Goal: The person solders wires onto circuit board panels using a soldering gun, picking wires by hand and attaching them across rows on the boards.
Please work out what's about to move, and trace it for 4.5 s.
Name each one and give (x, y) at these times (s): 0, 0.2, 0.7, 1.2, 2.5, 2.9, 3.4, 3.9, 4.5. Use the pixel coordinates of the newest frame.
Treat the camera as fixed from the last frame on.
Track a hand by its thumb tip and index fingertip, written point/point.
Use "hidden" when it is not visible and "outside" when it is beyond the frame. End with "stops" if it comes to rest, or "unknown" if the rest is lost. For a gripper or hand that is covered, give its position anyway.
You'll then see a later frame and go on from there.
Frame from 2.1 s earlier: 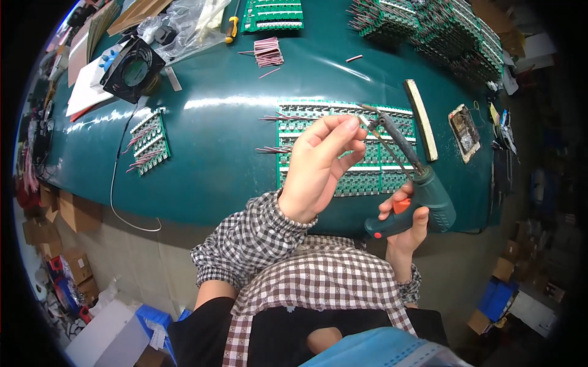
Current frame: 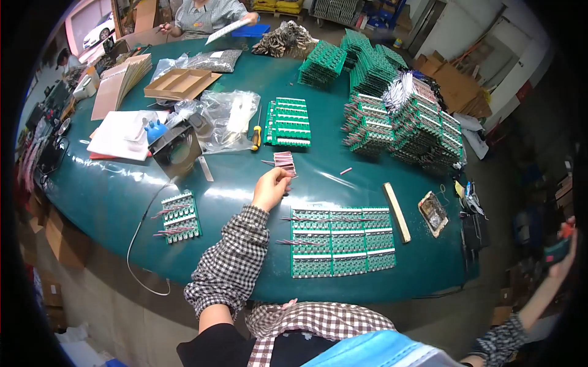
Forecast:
dark green soldering gun: (560, 246) (499, 228) (408, 228) (401, 246) (414, 262) (409, 264) (410, 271) (401, 273) (394, 272)
short red and white wire: (290, 178) (310, 183) (363, 241) (375, 258) (320, 237) (330, 236) stops
left hand: (289, 179)/(290, 178) (307, 184)/(308, 181) (350, 239)/(351, 233) (352, 268)/(362, 263) (317, 245)/(315, 243) (326, 246)/(325, 243) stops

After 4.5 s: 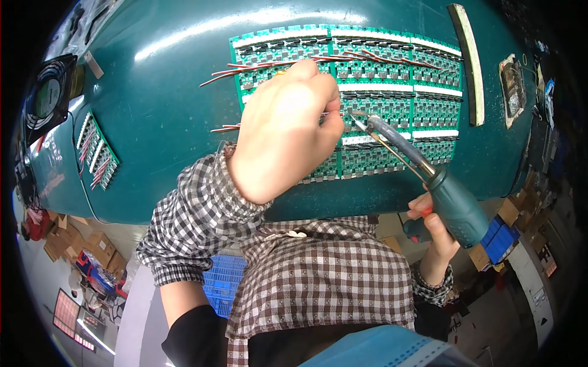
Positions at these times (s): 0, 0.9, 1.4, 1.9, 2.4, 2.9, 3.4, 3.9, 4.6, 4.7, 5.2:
dark green soldering gun: (447, 191) (441, 190) (447, 189) (442, 190) (442, 190) (471, 196) (533, 190) (481, 203) (450, 200) (449, 200) (442, 203)
short red and white wire: (331, 113) (330, 113) (330, 112) (329, 113) (329, 113) (335, 110) (332, 112) (328, 114) (335, 121) (335, 121) (337, 127)
left hand: (325, 111)/(323, 108) (324, 113)/(321, 109) (323, 112)/(321, 108) (325, 112)/(321, 108) (323, 112)/(321, 108) (329, 109)/(329, 105) (321, 135)/(318, 132) (325, 116)/(320, 113) (324, 120)/(325, 118) (325, 120)/(326, 118) (328, 126)/(327, 124)
right hand: (426, 219)/(426, 192) (421, 216)/(420, 186) (425, 216)/(426, 183) (421, 216)/(424, 182) (419, 217)/(424, 182) (454, 220)/(448, 187) (526, 189)/(526, 183) (469, 229)/(462, 187) (428, 227)/(430, 191) (427, 226)/(429, 190) (413, 229)/(430, 192)

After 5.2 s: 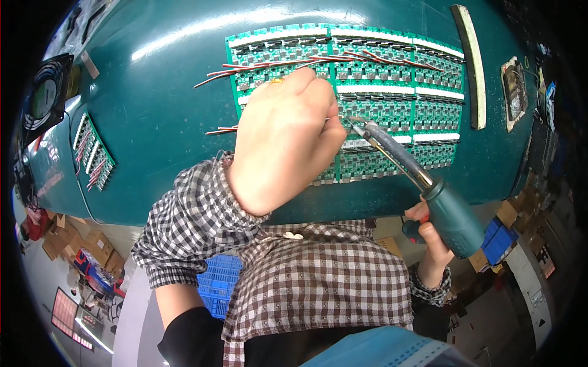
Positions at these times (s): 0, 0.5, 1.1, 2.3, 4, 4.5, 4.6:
dark green soldering gun: (444, 202) (441, 203) (441, 202) (443, 205) (444, 207) (491, 181) (499, 166)
right hand: (414, 229)/(432, 190) (407, 230)/(427, 194) (405, 231)/(425, 199) (408, 235)/(430, 194) (408, 233)/(431, 197) (488, 200)/(468, 169) (500, 187)/(479, 161)

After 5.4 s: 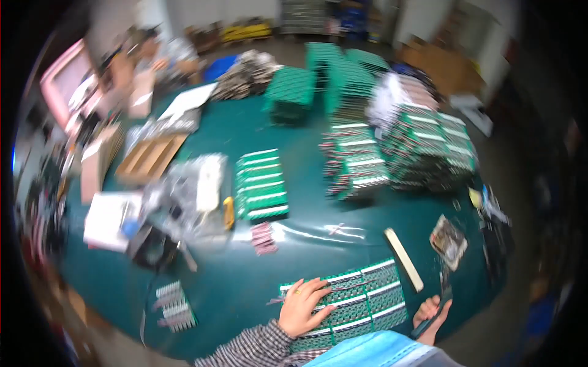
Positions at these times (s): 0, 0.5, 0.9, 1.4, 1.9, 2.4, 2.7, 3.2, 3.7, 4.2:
dark green soldering gun: (444, 294) (435, 301) (435, 298) (440, 304) (444, 299) (447, 287) (441, 284) (437, 293) (436, 282) (532, 277)
short red and white wire: (237, 244) (237, 244) (237, 244) (237, 244) (237, 244) (238, 263) (274, 276) (280, 285) (278, 273) hidden
left hand: (330, 309)/(327, 292) (317, 307)/(315, 294) (319, 313)/(317, 296) (331, 310)/(324, 294) (229, 251)/(229, 241) (238, 269)/(235, 267) (274, 279)/(270, 277) (285, 284)/(282, 281) (282, 273)/(279, 271) (296, 277)/(293, 276)
right hand: (450, 299)/(436, 302) (443, 302)/(427, 302) (443, 302)/(428, 303) (456, 296)/(444, 296) (456, 298)/(444, 298) (453, 294)/(441, 296) (447, 292)/(434, 292) (443, 290)/(430, 292) (445, 282)/(432, 284) (533, 274)/(526, 267)

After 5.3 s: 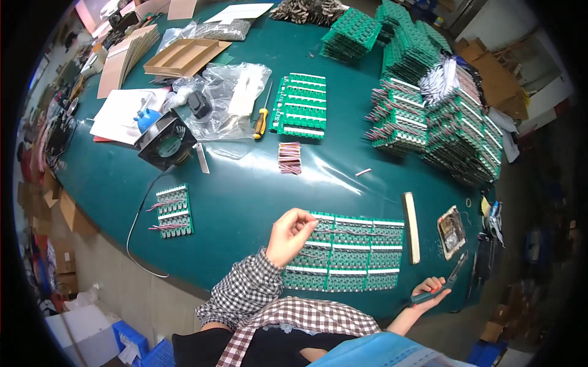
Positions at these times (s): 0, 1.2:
short red and white wire: (313, 220) (323, 245)
left hand: (314, 225)/(311, 222) (323, 249)/(323, 245)

